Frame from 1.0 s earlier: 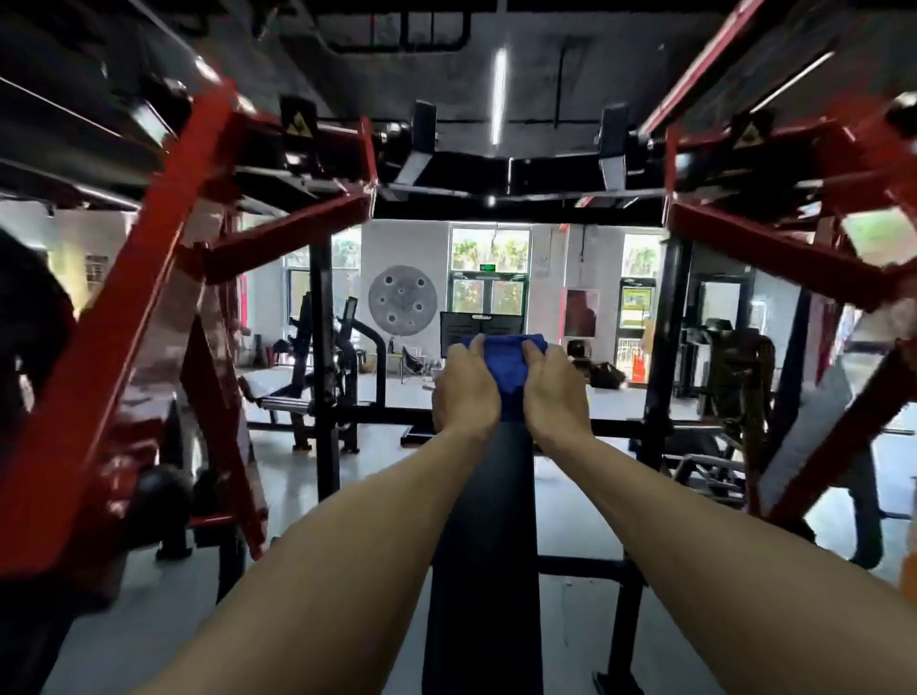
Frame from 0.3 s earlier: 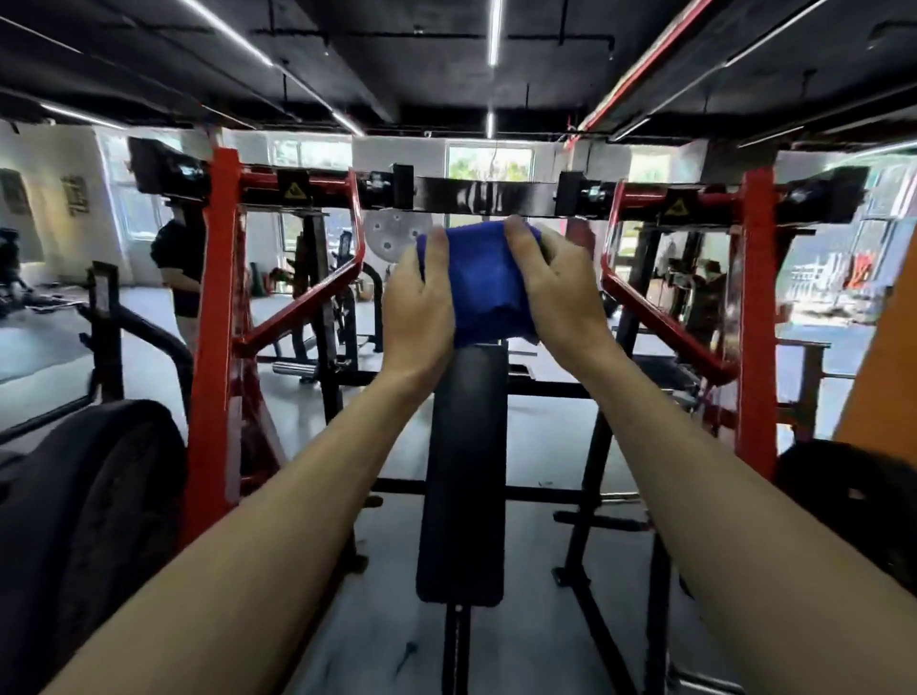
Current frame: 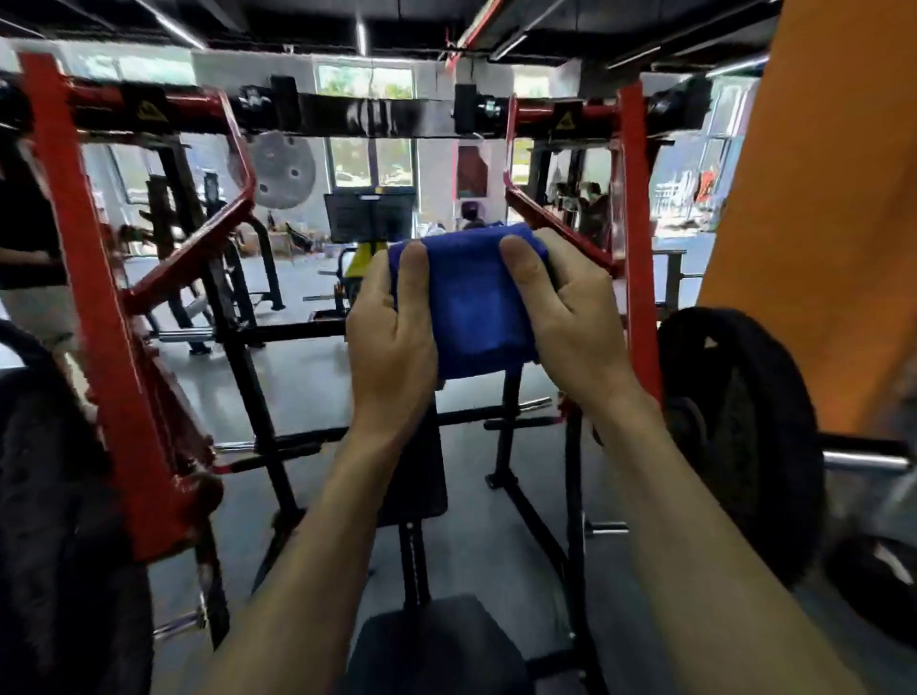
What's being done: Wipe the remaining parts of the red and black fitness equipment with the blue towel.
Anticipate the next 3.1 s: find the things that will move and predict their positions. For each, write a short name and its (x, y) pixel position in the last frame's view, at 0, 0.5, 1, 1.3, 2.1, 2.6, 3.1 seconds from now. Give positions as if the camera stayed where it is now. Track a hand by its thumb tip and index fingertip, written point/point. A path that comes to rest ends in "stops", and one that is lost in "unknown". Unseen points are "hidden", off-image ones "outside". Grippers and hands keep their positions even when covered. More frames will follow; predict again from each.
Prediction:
folded blue towel: (474, 301) (744, 506) outside outside outside (887, 356) (743, 340)
left hand: (410, 245)/(440, 271) (698, 442)/(711, 463) outside outside outside (903, 357)/(877, 353) (739, 337)/(732, 341)
right hand: (511, 240)/(494, 273) (809, 451)/(785, 489) outside outside outside (904, 345)/(885, 356) (744, 334)/(737, 336)

